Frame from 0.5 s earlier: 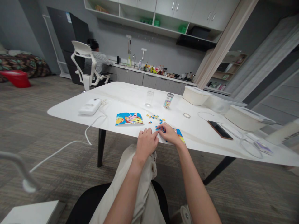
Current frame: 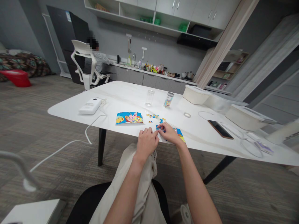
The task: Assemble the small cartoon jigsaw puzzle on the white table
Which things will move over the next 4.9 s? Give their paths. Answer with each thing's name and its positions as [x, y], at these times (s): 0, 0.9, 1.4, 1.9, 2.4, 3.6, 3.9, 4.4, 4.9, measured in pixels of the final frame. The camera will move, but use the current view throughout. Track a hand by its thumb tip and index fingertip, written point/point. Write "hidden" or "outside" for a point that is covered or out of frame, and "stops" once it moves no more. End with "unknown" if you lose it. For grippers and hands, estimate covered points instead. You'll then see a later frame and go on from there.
blue puzzle piece: hidden hidden hidden hidden hidden [166, 119] [161, 124] [157, 126] [158, 126]
left hand: [156, 135]/[158, 133] [156, 135]/[158, 131] [156, 135]/[158, 131] [156, 135]/[158, 132] [157, 130]/[156, 129] [156, 133]/[155, 132] [154, 129]/[155, 129] [154, 128]/[154, 129] [155, 131]/[157, 128]
right hand: [159, 130]/[157, 128] [159, 130]/[156, 126] [159, 130]/[157, 126] [159, 130]/[157, 126] [159, 131]/[156, 126] [169, 125]/[165, 120] [164, 128]/[160, 126] [160, 129]/[158, 127] [160, 129]/[158, 127]

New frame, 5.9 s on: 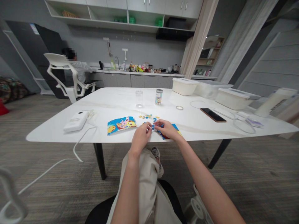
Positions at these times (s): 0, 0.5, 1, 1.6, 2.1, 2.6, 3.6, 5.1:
left hand: [150, 129]/[153, 129] [151, 128]/[153, 128] [151, 131]/[153, 130] [153, 133]/[155, 133] [153, 133]/[154, 133] [153, 133]/[154, 133] [153, 132]/[154, 130] [164, 141]/[168, 138]
right hand: [154, 127]/[153, 125] [156, 127]/[152, 128] [156, 127]/[152, 127] [157, 127]/[152, 127] [157, 127]/[152, 127] [157, 127]/[152, 127] [172, 114]/[169, 114] [177, 139]/[170, 137]

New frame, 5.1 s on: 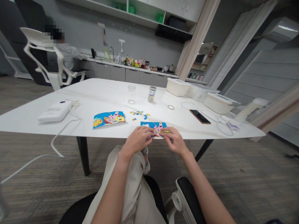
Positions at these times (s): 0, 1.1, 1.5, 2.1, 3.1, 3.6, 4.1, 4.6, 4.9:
left hand: [152, 138]/[156, 136] [145, 129]/[145, 126] [145, 130]/[145, 126] [145, 130]/[143, 124] [141, 131]/[143, 126] [141, 131]/[144, 127] [141, 130]/[143, 127] [140, 127]/[140, 124] [127, 108]/[131, 107]
right hand: [165, 137]/[159, 135] [162, 134]/[160, 125] [162, 133]/[161, 124] [164, 130]/[163, 123] [148, 117]/[147, 116] [149, 116]/[149, 116] [150, 115]/[150, 113] [147, 114]/[146, 114] [148, 115]/[146, 113]

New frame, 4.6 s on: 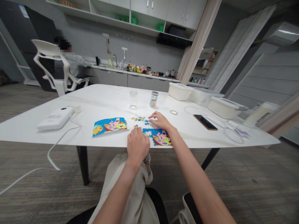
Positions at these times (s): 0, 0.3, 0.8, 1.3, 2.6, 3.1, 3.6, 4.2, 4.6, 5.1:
left hand: [142, 134]/[142, 131] [129, 113]/[132, 113] [134, 119]/[135, 118] [134, 118]/[135, 119] [136, 120]/[138, 121] [139, 123]/[141, 123] stops

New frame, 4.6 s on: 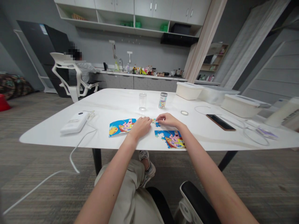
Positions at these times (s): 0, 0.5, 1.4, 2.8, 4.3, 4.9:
blue puzzle piece: [157, 121] [157, 121] [157, 121] [163, 129] [162, 132] [161, 132]
left hand: [148, 125]/[150, 124] [148, 125]/[150, 124] [148, 125]/[150, 124] [152, 126]/[152, 127] [157, 138]/[159, 140] [153, 132]/[155, 133]
right hand: [158, 122]/[156, 122] [159, 122]/[156, 122] [159, 123]/[156, 122] [165, 129]/[162, 130] [165, 133]/[161, 133] [163, 131]/[162, 131]

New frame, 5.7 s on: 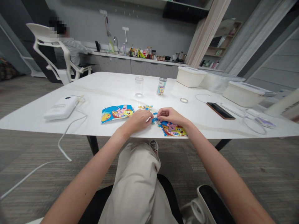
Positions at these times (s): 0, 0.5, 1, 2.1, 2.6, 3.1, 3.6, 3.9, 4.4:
left hand: [151, 119]/[152, 120] [148, 123]/[151, 125] [149, 123]/[150, 127] [149, 122]/[151, 125] [147, 114]/[146, 113] [136, 113]/[136, 112] [148, 114]/[148, 115] [153, 122]/[153, 121] [153, 124]/[154, 123]
right hand: [157, 120]/[157, 118] [156, 120]/[155, 121] [156, 122]/[156, 121] [166, 111]/[162, 111] [172, 109]/[168, 109] [169, 111]/[164, 110] [156, 115]/[155, 114] [158, 114]/[156, 111] [159, 115]/[158, 113]

